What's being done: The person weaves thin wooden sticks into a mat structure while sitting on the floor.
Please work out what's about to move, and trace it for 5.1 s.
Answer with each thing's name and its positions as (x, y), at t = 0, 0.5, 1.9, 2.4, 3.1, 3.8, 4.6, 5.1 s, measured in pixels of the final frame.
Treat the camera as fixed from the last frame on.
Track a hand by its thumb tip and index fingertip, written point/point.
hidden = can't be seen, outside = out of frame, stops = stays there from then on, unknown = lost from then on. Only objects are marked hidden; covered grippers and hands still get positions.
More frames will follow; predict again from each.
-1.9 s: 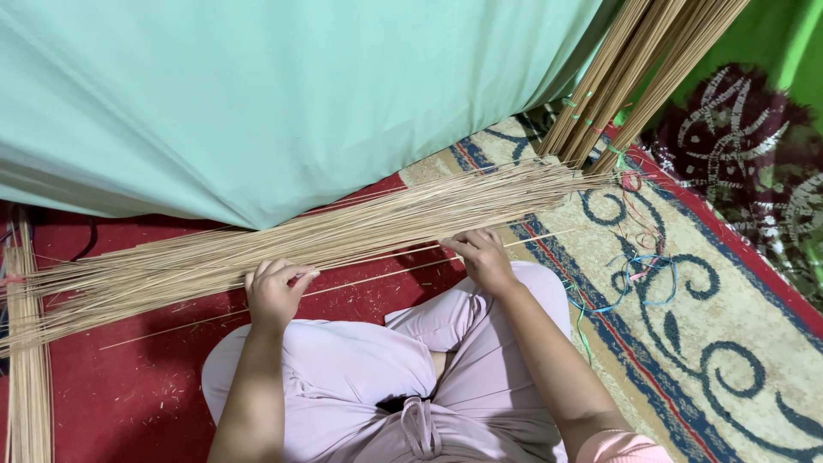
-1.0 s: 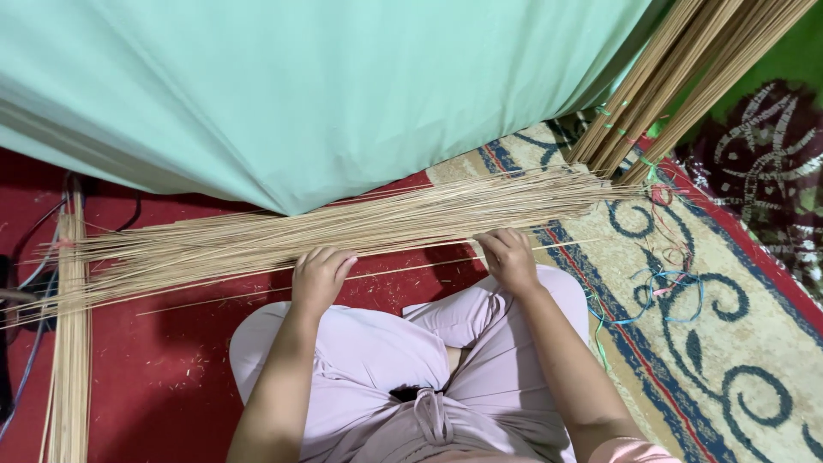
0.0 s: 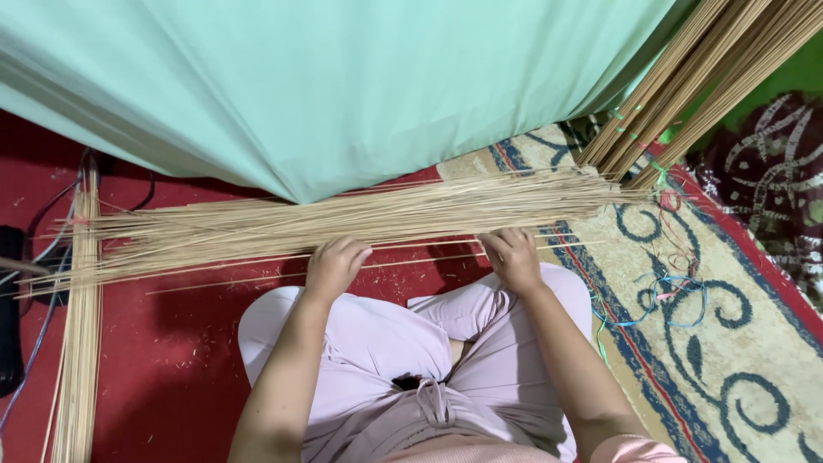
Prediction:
thin wooden stick: (411, 243) (409, 240) (415, 239) (420, 238) (425, 235) stops
left hand: (369, 252)/(367, 249) (367, 247)/(365, 244) (367, 246)/(361, 246) (366, 244)/(360, 245) (357, 244)/(356, 242) (360, 246)/(358, 244) (350, 241)/(348, 240) (352, 241)/(348, 241)
right hand: (485, 244)/(481, 240) (489, 238)/(485, 235) (486, 238)/(484, 236) (489, 237)/(486, 234) (494, 236)/(494, 232) (488, 240)/(485, 238) (496, 237)/(493, 234) (501, 233)/(500, 230)

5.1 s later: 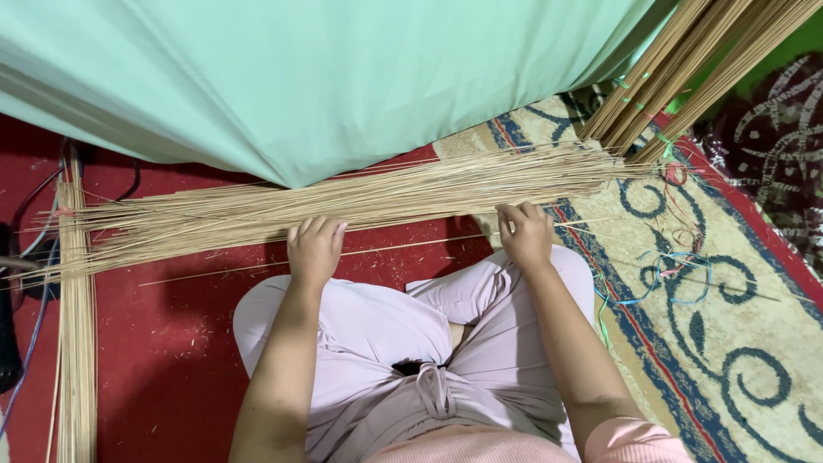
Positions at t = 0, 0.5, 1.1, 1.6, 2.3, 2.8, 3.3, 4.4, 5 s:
thin wooden stick: (424, 216) (425, 218) (428, 218) (394, 238) (391, 237) (387, 229) (398, 235) (400, 224) (389, 227)
left hand: (345, 227)/(341, 227) (348, 229)/(346, 229) (335, 224)/(333, 227) (367, 243)/(366, 241) (370, 244)/(370, 242) (358, 239)/(362, 231) (365, 243)/(365, 239) (339, 234)/(327, 246) (331, 234)/(324, 248)
right hand: (501, 215)/(500, 212) (489, 222)/(488, 217) (494, 219)/(494, 217) (421, 242)/(417, 238) (417, 243)/(413, 239) (431, 234)/(422, 225) (458, 237)/(452, 230) (490, 220)/(490, 214) (489, 224)/(497, 218)

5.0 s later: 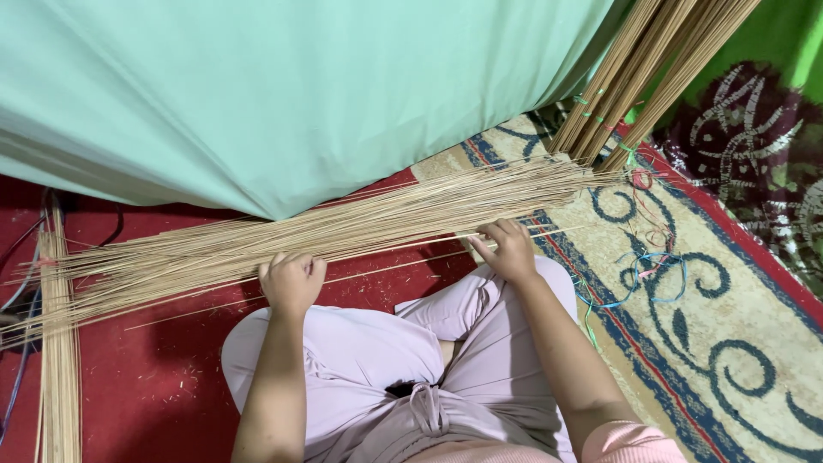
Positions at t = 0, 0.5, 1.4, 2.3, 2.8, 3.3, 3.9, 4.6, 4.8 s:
thin wooden stick: (373, 251) (354, 252) (383, 251) (388, 245) (392, 248) (392, 246) (395, 243) stops
left hand: (317, 262)/(310, 276) (280, 262)/(279, 270) (340, 263)/(335, 262) (333, 260)/(331, 258) (337, 263)/(336, 259) (337, 260)/(337, 256) (334, 258)/(333, 256) (344, 261)/(343, 258) (330, 255)/(328, 254)
right hand: (469, 240)/(476, 233) (487, 230)/(490, 225) (473, 238)/(472, 235) (478, 235)/(476, 231) (476, 239)/(471, 237) (477, 236)/(473, 232) (481, 232)/(478, 230) (470, 239)/(467, 238) (483, 231)/(483, 230)

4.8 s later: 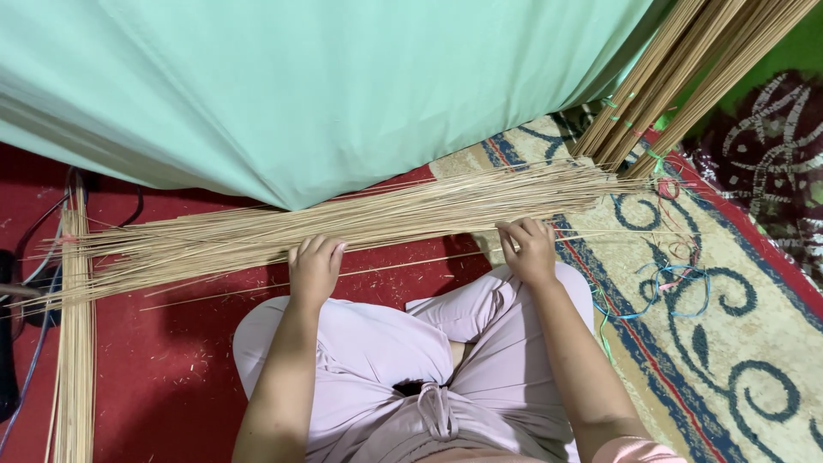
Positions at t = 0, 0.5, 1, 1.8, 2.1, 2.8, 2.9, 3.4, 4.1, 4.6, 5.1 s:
thin wooden stick: (414, 239) (419, 239) (424, 244) (423, 239) (420, 238) (402, 248) (394, 240) (402, 235) (381, 265) stops
left hand: (343, 247)/(342, 246) (350, 251)/(350, 249) (359, 256)/(358, 254) (349, 251)/(347, 249) (343, 249)/(341, 248) (357, 257)/(357, 256) (325, 249)/(322, 250) (370, 244)/(371, 244) (339, 265)/(343, 270) (347, 253)/(345, 252) (351, 250)/(349, 248)
right hand: (500, 231)/(500, 231) (489, 239)/(491, 238) (483, 243)/(484, 242) (492, 239)/(494, 238) (495, 236)/(495, 236) (447, 254)/(439, 247) (468, 239)/(463, 236) (447, 238)/(445, 234) (488, 248)/(487, 246) (486, 240)/(485, 236) (474, 232)/(472, 224)

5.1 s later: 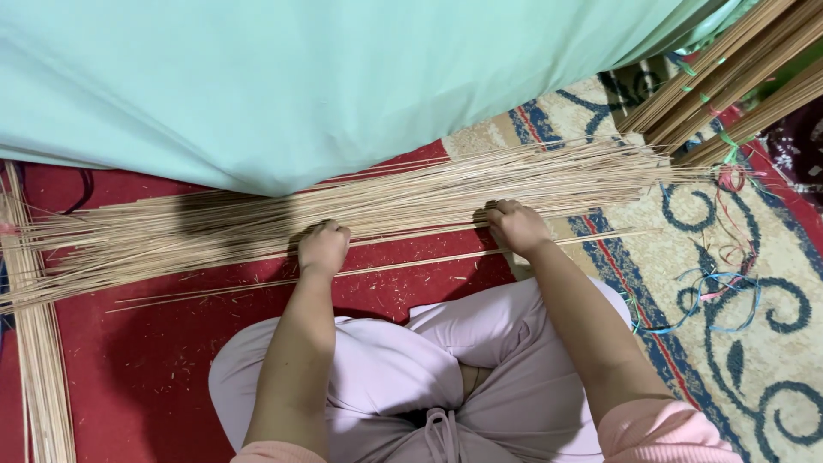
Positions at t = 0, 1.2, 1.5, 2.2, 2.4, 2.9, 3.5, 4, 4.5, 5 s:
thin wooden stick: (392, 231) (411, 262) (392, 266) (384, 264) (386, 265) (393, 270) (386, 281) (379, 274) stops
left hand: (346, 246)/(344, 242) (363, 275)/(356, 276) (295, 282)/(290, 287) (321, 277)/(319, 272) (327, 280)/(331, 273) (359, 289)/(365, 281) (368, 292)/(369, 285) (356, 286)/(359, 284) (362, 290)/(358, 288) (356, 293)/(346, 297)
right hand: (491, 228)/(490, 218) (499, 261)/(496, 256) (529, 260)/(533, 258) (534, 250)/(535, 246) (528, 252)/(525, 250) (524, 257)/(521, 256) (523, 260)/(522, 260) stops

